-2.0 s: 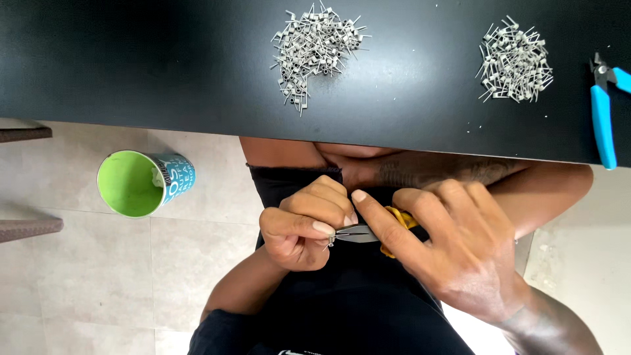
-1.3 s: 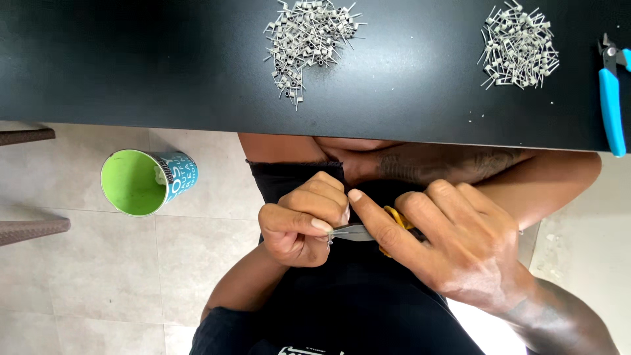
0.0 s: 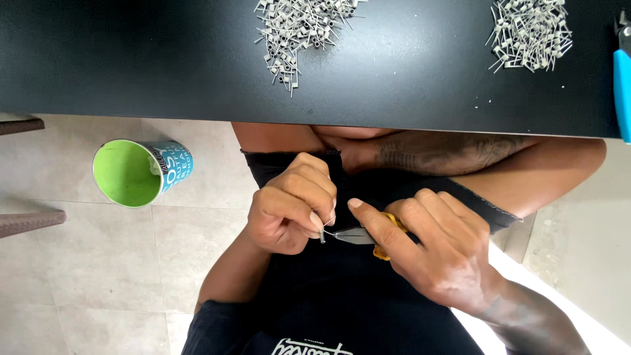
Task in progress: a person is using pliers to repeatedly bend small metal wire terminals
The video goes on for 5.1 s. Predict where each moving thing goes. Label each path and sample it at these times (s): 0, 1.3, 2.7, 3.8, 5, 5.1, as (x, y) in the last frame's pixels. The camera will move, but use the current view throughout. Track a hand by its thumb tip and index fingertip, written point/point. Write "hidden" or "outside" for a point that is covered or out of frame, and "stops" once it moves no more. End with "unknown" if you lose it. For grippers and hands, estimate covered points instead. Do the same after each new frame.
yellow and black pliers: (377, 238) (422, 234) (372, 207) (614, 162) (302, 103) (323, 107)
yellow-handled awl: (321, 233) (317, 191) (334, 181) (373, 85) (272, 147) (288, 153)
small coiled wire terminal: (323, 232) (345, 174) (346, 179) (424, 86) hidden hidden
left hand: (317, 223)/(318, 233) (345, 166)/(339, 185) (345, 174)/(336, 186) (364, 84)/(350, 82) (249, 144)/(265, 154) (306, 170)/(317, 183)
right hand: (383, 206)/(358, 201) (398, 235)/(386, 219) (356, 214)/(353, 196) (571, 162)/(569, 130) (332, 119)/(307, 83) (328, 118)/(313, 84)

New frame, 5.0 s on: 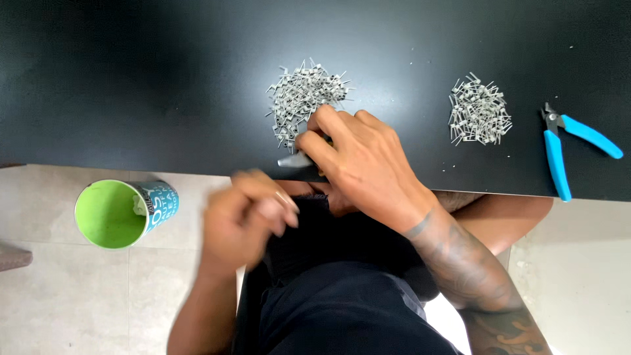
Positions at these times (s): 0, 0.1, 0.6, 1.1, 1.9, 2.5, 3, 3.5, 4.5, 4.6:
yellow and black pliers: (308, 161) (327, 166) (475, 234) (474, 252) (459, 247) (413, 245) (378, 247) (378, 246) (387, 250) (389, 254)
yellow-handled awl: (286, 202) (299, 207) (352, 228) (372, 245) (372, 248) (340, 233) (331, 234) (331, 228) (331, 238) (332, 241)
small coiled wire terminal: hidden hidden hidden (424, 233) (419, 231) (367, 218) (356, 221) (353, 213) (362, 226) (365, 231)
left hand: (268, 201)/(278, 207) (313, 222)/(321, 232) (372, 229)/(378, 226) (392, 251)/(411, 221) (394, 254)/(407, 222) (363, 234)/(364, 215) (354, 232)/(353, 222) (345, 223)/(347, 214) (359, 225)/(358, 227) (359, 226)/(351, 240)
right hand: (332, 173)/(314, 146) (330, 174)/(320, 148) (425, 216)/(419, 214) (424, 238)/(435, 238) (414, 235)/(426, 231) (401, 246)/(412, 235) (363, 246)/(357, 227) (362, 247)/(355, 234) (369, 246)/(368, 237) (371, 253)/(364, 240)

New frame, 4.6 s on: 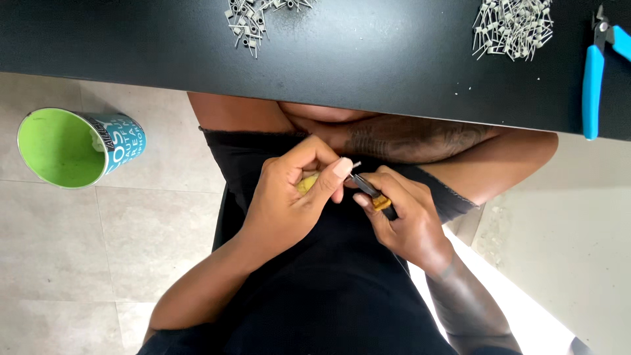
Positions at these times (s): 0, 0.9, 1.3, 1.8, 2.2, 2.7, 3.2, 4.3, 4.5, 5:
yellow and black pliers: (378, 198) (405, 258) (409, 254) (396, 209) (387, 209) (402, 202) (393, 197) (383, 213) (371, 221) (361, 222)
yellow-handled awl: (312, 181) (353, 304) (353, 300) (356, 177) (360, 177) (340, 198) (343, 188) (326, 207) (312, 214) (300, 232)
small coiled wire terminal: (351, 171) (372, 277) (373, 281) (360, 175) (364, 180) (362, 180) (354, 175) (342, 208) (328, 213) (302, 230)
left hand: (344, 163)/(334, 181) (363, 311)/(339, 335) (360, 288)/(329, 323) (355, 179)/(364, 192) (360, 179)/(361, 192) (354, 164)/(360, 203) (354, 164)/(363, 201) (322, 200)/(318, 196) (306, 211)/(302, 204) (291, 226)/(286, 222)
right hand: (356, 197)/(350, 182) (403, 246)/(378, 236) (397, 235)/(388, 226) (376, 203)/(368, 175) (373, 188)/(363, 180) (384, 186)/(376, 182) (378, 188)/(372, 184) (409, 184)/(366, 174) (397, 195)/(348, 179) (357, 199)/(339, 178)

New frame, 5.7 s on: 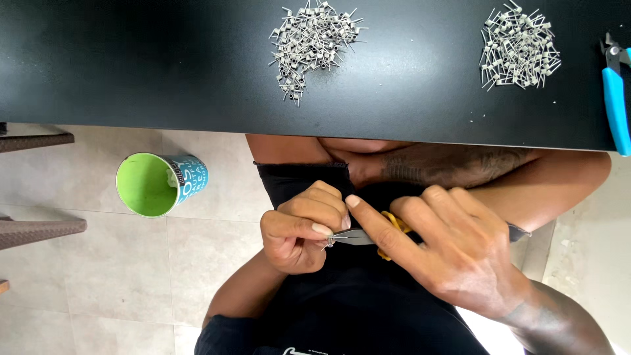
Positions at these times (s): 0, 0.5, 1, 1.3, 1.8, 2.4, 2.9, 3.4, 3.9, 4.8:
yellow and black pliers: (379, 237) (382, 238) (383, 239) (389, 242) (381, 248) (374, 256) (368, 273) (369, 268) (394, 229) (380, 219)
yellow-handled awl: (328, 241) (331, 241) (333, 242) (333, 243) (334, 246) (324, 252) (313, 288) (320, 277) (325, 198) (343, 192)
small coiled wire terminal: (330, 241) (333, 241) (335, 242) (335, 243) (334, 243) (325, 249) (317, 283) (322, 275) (352, 185) (357, 189)
left hand: (320, 235)/(318, 232) (331, 234)/(334, 239) (330, 237)/(334, 238) (328, 236)/(329, 234) (326, 246)/(331, 243) (321, 245)/(320, 246) (312, 270)/(309, 273) (307, 268)/(313, 273) (352, 175)/(348, 193) (355, 183)/(344, 196)
right hand: (371, 227)/(354, 197) (377, 221)/(360, 199) (374, 221)/(361, 201) (383, 226)/(365, 202) (391, 225)/(361, 212) (381, 231)/(354, 219) (376, 236)/(349, 235) (376, 235)/(357, 234) (377, 236)/(367, 216) (360, 224)/(357, 206)

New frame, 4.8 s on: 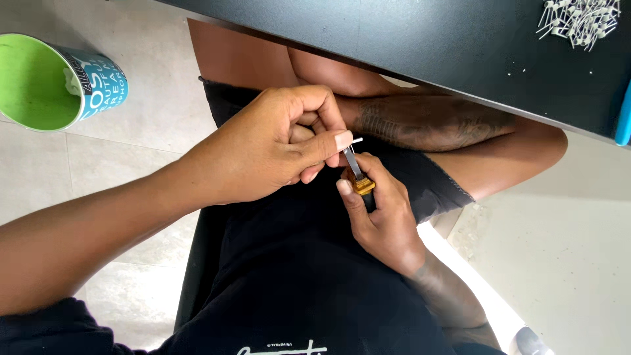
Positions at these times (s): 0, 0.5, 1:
yellow and black pliers: (362, 181) (359, 184) (392, 186)
left hand: (350, 138)/(334, 152) (345, 141)/(327, 155) (364, 134)/(346, 143)
right hand: (339, 185)/(337, 164) (341, 185)/(337, 166) (371, 188)/(364, 160)

